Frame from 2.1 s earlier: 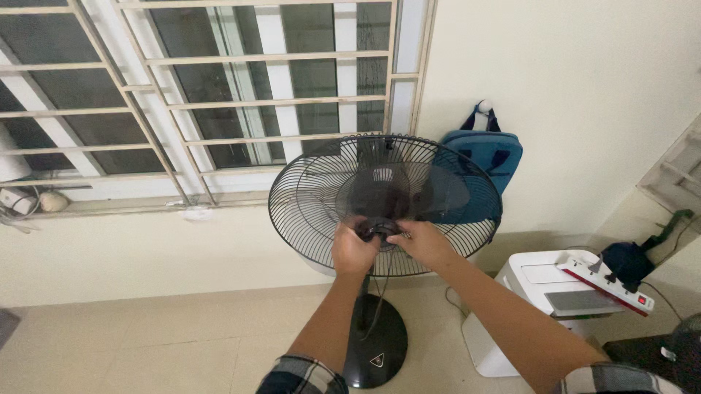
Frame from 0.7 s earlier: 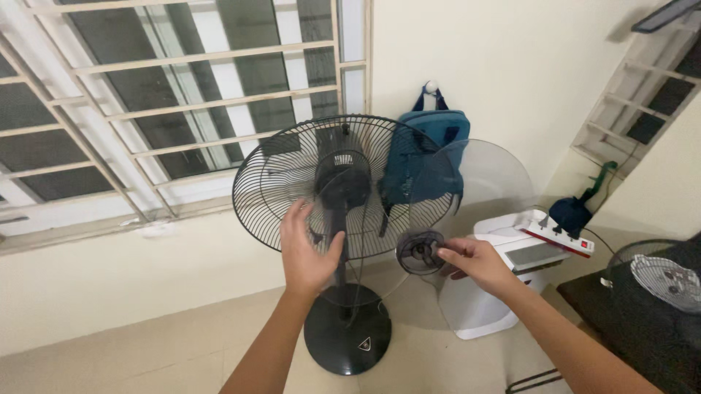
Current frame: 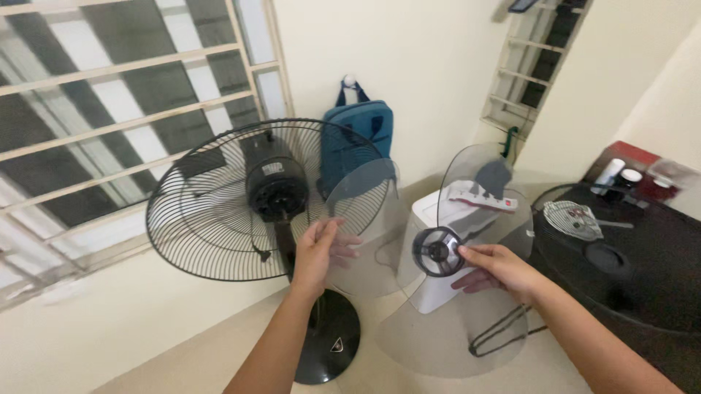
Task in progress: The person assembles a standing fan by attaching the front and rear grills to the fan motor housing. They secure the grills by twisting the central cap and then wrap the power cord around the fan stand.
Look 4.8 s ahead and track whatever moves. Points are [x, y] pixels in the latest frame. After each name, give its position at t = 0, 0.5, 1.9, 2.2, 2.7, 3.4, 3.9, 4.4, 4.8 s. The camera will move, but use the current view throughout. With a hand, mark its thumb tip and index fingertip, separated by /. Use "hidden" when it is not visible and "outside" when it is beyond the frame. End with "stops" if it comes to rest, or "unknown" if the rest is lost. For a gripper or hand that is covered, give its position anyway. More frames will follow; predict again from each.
translucent three-blade fan propeller: [438, 252] [497, 228] [646, 229] [645, 232] [635, 242] [629, 249] [621, 254] [627, 248] [627, 248]
left hand: [331, 222]/[343, 220] [393, 198]/[403, 198] [545, 209]/[542, 206] [550, 219]/[539, 213] [548, 231]/[537, 228] [545, 241]/[535, 236] [544, 245]/[535, 250] [533, 237]/[520, 241] [481, 226]/[470, 227]
right hand: [463, 248]/[452, 258] [563, 242]/[549, 252] outside outside outside/[698, 292] outside/[688, 300] [694, 301]/outside [699, 289]/outside [648, 232]/[654, 223]

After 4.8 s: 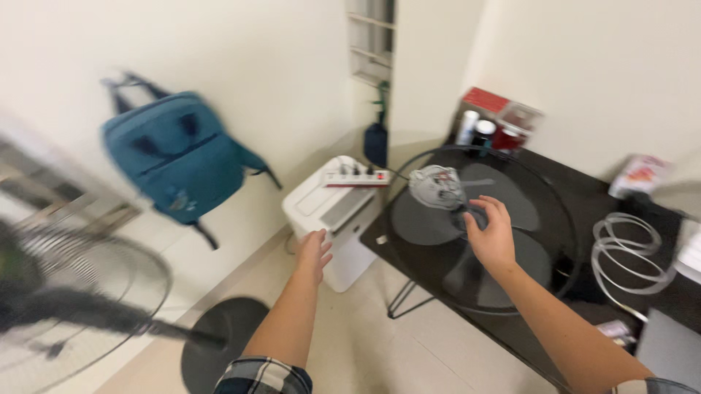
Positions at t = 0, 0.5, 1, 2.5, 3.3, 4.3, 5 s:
black plastic grill locking nut: hidden outside outside outside outside outside [8, 289]
left hand: [323, 231]/[319, 230] [189, 304]/[188, 302] outside outside outside outside [35, 263]/[75, 267]
right hand: [466, 217]/[472, 204] [303, 230]/[306, 208] [206, 234]/[217, 200] [161, 209]/[165, 200] [162, 197]/[168, 189] [90, 215]/[100, 180] [85, 210]/[97, 182]

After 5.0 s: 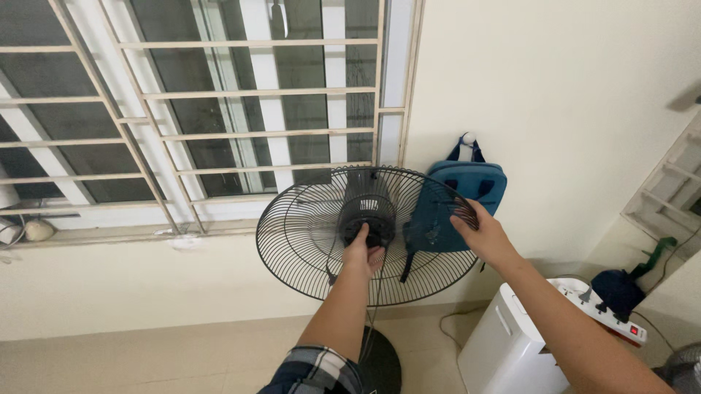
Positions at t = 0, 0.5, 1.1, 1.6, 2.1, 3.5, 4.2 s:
right hand: [452, 218]/[461, 203] [466, 206]/[454, 202] [465, 199]/[453, 203] [459, 191]/[439, 202] [457, 191]/[439, 208] [452, 190]/[434, 199] [453, 192]/[437, 202]

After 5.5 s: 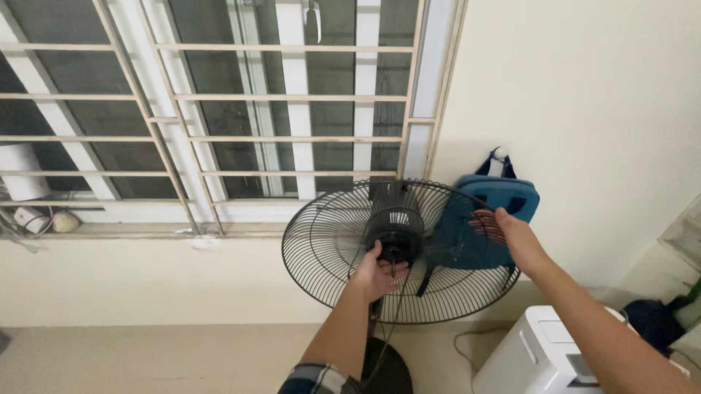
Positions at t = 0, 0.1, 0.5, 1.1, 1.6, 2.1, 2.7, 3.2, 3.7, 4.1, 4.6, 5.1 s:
left hand: [380, 239]/[394, 259] [383, 239]/[390, 258] [388, 237]/[405, 255] [383, 239]/[408, 254] [386, 240]/[402, 264] [385, 237]/[397, 266] [380, 243]/[402, 266] [376, 249]/[408, 261] [384, 251]/[417, 257] [394, 240]/[385, 260] [390, 240]/[392, 266] [384, 251]/[415, 254]
right hand: [501, 208]/[475, 216] [499, 210]/[474, 222] [509, 208]/[484, 219] [515, 216]/[489, 226] [514, 218]/[488, 226] [516, 218]/[491, 221] [507, 214]/[486, 221] [505, 214]/[485, 225] [507, 211]/[484, 219] [505, 214]/[487, 227] [505, 214]/[494, 230] [502, 214]/[485, 221]

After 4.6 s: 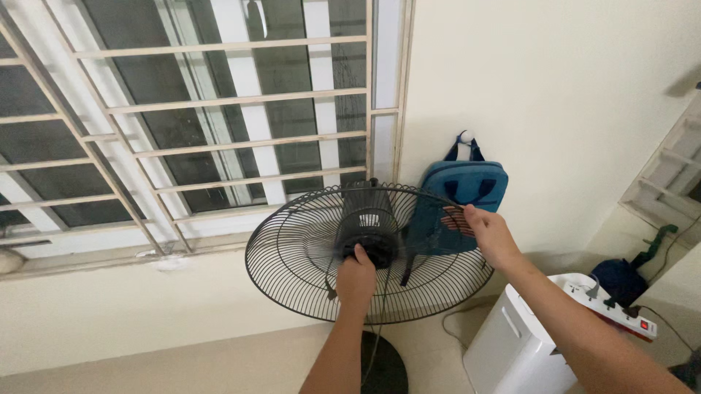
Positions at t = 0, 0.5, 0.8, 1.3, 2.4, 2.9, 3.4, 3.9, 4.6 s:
left hand: [358, 247]/[363, 272] [355, 258]/[386, 257] [355, 260]/[381, 269] [355, 247]/[349, 254] [356, 247]/[346, 263] [350, 250]/[366, 260] [361, 248]/[356, 256] [371, 246]/[350, 255] [360, 247]/[361, 255]
right hand: [467, 206]/[459, 222] [463, 207]/[449, 216] [460, 207]/[456, 224] [464, 208]/[449, 217] [460, 201]/[461, 227] [466, 203]/[446, 213] [463, 201]/[445, 214] [461, 202]/[448, 217] [463, 200]/[445, 211]

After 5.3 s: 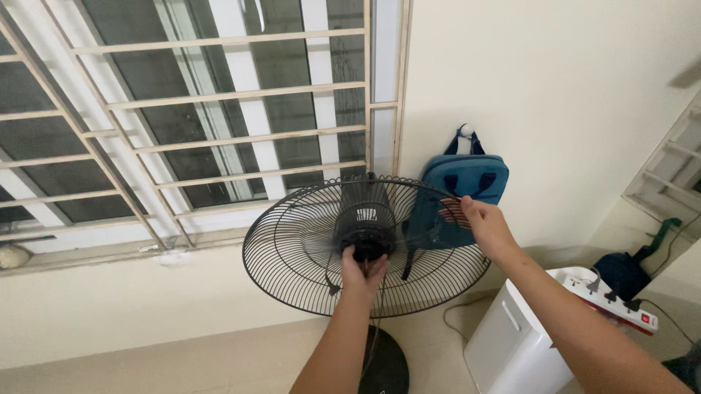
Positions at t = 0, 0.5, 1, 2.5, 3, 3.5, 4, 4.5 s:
black plastic grill locking nut: [366, 248] [364, 249] [364, 248] [368, 250] [370, 251] [372, 267] [377, 292] [402, 282]
left hand: [353, 244]/[366, 249] [383, 253]/[350, 249] [349, 248]/[354, 256] [354, 247]/[363, 256] [361, 247]/[367, 253] [354, 262]/[374, 262] [357, 285]/[375, 288] [382, 276]/[398, 283]
right hand: [466, 195]/[446, 206] [463, 200]/[458, 216] [462, 198]/[459, 218] [473, 197]/[451, 208] [472, 198]/[452, 210] [469, 198]/[449, 210] [464, 200]/[446, 211] [460, 219]/[490, 190]

